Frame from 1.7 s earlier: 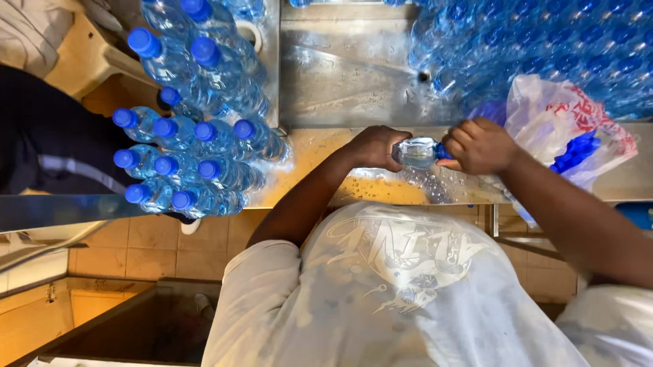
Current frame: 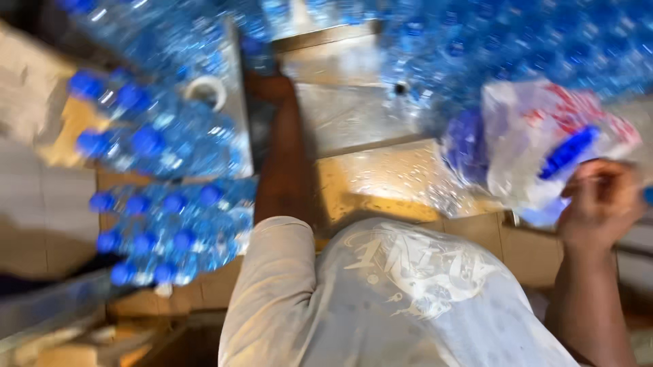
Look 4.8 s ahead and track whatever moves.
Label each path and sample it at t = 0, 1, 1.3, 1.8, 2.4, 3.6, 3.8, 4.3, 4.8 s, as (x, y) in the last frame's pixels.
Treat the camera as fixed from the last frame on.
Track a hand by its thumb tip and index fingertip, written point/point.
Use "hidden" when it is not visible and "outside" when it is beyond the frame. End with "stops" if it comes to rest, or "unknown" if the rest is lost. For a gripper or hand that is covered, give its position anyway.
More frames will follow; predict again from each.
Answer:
small clear blue water bottle: (259, 59) outside stops
small clear blue water bottle: hidden outside outside (308, 0) (372, 174) (402, 149) (405, 166) (373, 151) (310, 87)
blue bottle cap: hidden hidden hidden (540, 203) hidden (486, 115) (478, 128) (427, 119) (322, 27)
left hand: (271, 36)/(224, 57) outside outside outside (397, 193)/(378, 161) (375, 166)/(375, 165) (368, 174)/(374, 171) (335, 171)/(343, 174) (333, 176)/(298, 144)
right hand: (583, 173)/(582, 174) (529, 170)/(532, 152) (555, 169)/(576, 157) (516, 212)/(530, 193) (382, 181)/(377, 167) (500, 130)/(499, 120) (499, 142)/(491, 148) (434, 105)/(434, 120) (307, 49)/(326, 42)

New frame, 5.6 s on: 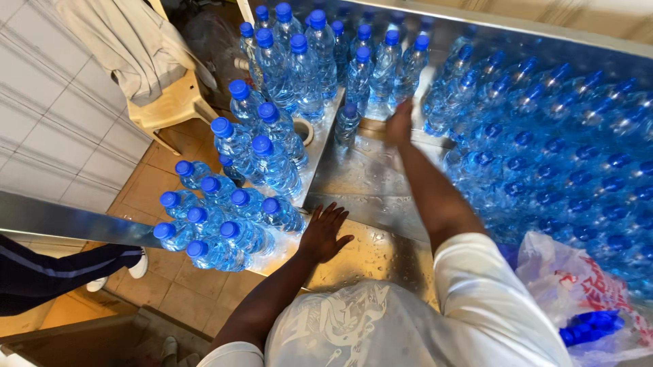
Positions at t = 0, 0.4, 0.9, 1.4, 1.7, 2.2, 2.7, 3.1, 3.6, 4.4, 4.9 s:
small clear blue water bottle: hidden hidden hidden (472, 176) (472, 176) (456, 186) (413, 247) (413, 241) (408, 231) (416, 236) (398, 155)
blue bottle cap: hidden hidden hidden hidden hidden (604, 313) (439, 247) (475, 257) (466, 240) (467, 244) (426, 121)
left hand: (362, 241)/(351, 215) (363, 238)/(352, 214) (368, 240)/(360, 212) (368, 235)/(352, 215) (448, 193)/(449, 163) (474, 203)/(464, 171) (422, 273)/(432, 233) (370, 212)/(386, 228) (371, 209)/(373, 225) (395, 252)/(391, 226) (381, 233)/(371, 197)
right hand: (389, 104)/(403, 86) (338, 123)/(359, 104) (366, 177)/(383, 154) (611, 313)/(607, 321) (564, 305)/(565, 309) (573, 295)/(597, 299) (423, 247)/(429, 242) (459, 248)/(459, 235) (450, 254)/(468, 239) (462, 226)/(457, 251) (404, 123)/(416, 123)

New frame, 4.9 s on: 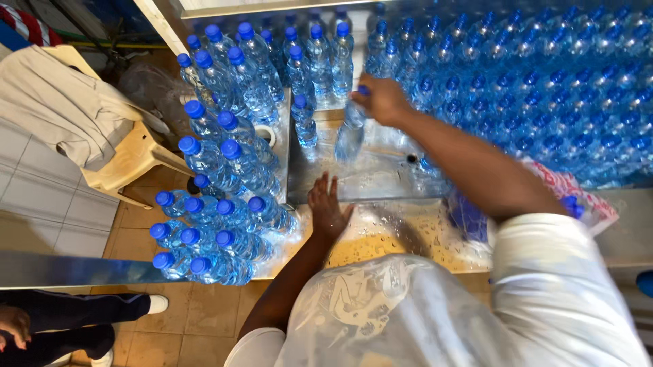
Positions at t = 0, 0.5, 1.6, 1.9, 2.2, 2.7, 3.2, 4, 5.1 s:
small clear blue water bottle: (351, 131) (323, 75) (327, 82) stops
small clear blue water bottle: (383, 78) (383, 78) (385, 79) (385, 64) (383, 139) (410, 218) (405, 200) (406, 211) (388, 178)
blue bottle cap: (362, 92) (320, 50) (326, 51) stops
left hand: (359, 204)/(339, 174) (357, 207)/(333, 182) (402, 94)/(374, 73) (413, 68)/(379, 46) (407, 150)/(385, 129) (426, 241)/(422, 207) (363, 183)/(372, 184) (364, 192)/(363, 203) (372, 212)/(376, 208)
right hand: (345, 99)/(356, 96) (307, 71)/(331, 64) (513, 227)/(518, 225) (512, 234)/(523, 224) (561, 215)/(574, 207) (415, 213)/(415, 202) (450, 188)/(440, 187) (431, 205)/(435, 204) (396, 143)/(395, 144)

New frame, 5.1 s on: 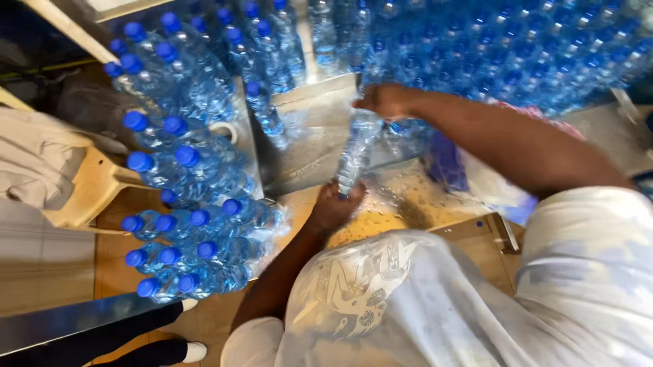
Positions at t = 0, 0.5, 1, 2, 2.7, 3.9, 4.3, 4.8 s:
small clear blue water bottle: (358, 148) (272, 136) stops
small clear blue water bottle: (322, 33) (322, 33) (322, 33) (358, 111) (382, 179) (374, 157) (357, 151) (275, 161)
blue bottle cap: hidden hidden hidden (492, 147) (391, 170) hidden hidden (261, 143)
left hand: (350, 185)/(353, 180) (308, 143)/(262, 138) (331, 102)/(315, 97) (373, 126)/(356, 111) (385, 181)/(383, 165) (327, 161)/(335, 163) (356, 197)/(352, 183) (318, 186)/(307, 173)
right hand: (358, 111)/(358, 111) (249, 131)/(248, 105) (548, 132)/(548, 131) (476, 144)/(489, 132) (398, 172)/(399, 169) (427, 122)/(439, 148) (366, 109)/(379, 127) (247, 157)/(245, 135)

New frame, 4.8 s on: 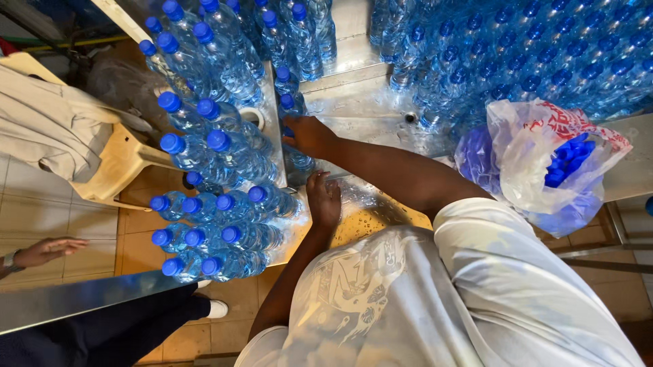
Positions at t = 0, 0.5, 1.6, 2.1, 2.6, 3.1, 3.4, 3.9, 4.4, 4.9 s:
small clear blue water bottle: (407, 63) (407, 63) (403, 94) (421, 170) (427, 183) (416, 163) (423, 179) (433, 150) (412, 82) (361, 5)
blue bottle cap: hidden hidden (623, 148) (580, 145) (534, 142) (483, 138) (481, 133) (479, 125) (477, 119) outside
left hand: (341, 179)/(332, 165) (375, 130)/(367, 120) (425, 103)/(400, 79) (436, 190)/(425, 154) (444, 203)/(433, 179) (427, 184)/(430, 160) (429, 197)/(433, 160) (423, 184)/(428, 154) (429, 89)/(440, 80) outside
right hand: (273, 145)/(272, 123) (596, 134)/(593, 136) (575, 157)/(590, 148) (423, 164)/(423, 158) (446, 170)/(452, 158) (460, 158)/(461, 127) (464, 166)/(454, 156) (461, 133)/(464, 155) (463, 108)/(452, 141) (581, 161)/(570, 167)

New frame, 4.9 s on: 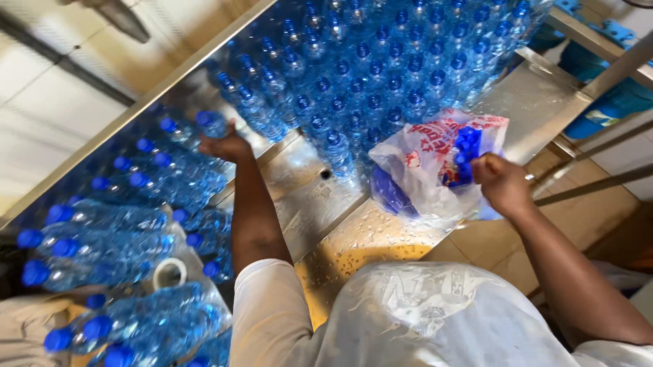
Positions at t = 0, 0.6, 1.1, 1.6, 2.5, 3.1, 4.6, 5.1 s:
small clear blue water bottle: (216, 128) hidden hidden (255, 116) stops
small clear blue water bottle: hidden hidden (257, 126) (369, 197) (400, 190) (491, 157) (238, 212) (223, 201)
blue bottle cap: (204, 119) hidden hidden (232, 87) stops
blue bottle cap: hidden hidden (481, 163) (383, 186) (497, 169) (588, 155) (222, 207) (202, 194)
left hand: (229, 108)/(193, 111) (238, 113)/(219, 114) (246, 122)/(235, 113) (386, 211)/(365, 184) (354, 191)/(345, 173) (430, 141)/(428, 139) (224, 212)/(214, 214) (225, 215)/(218, 221)
right hand: (469, 163)/(465, 171) (432, 178)/(437, 176) (462, 170)/(470, 162) (384, 194)/(374, 181) (501, 182)/(464, 159) (601, 139)/(579, 137) (399, 208)/(391, 201) (464, 177)/(458, 170)

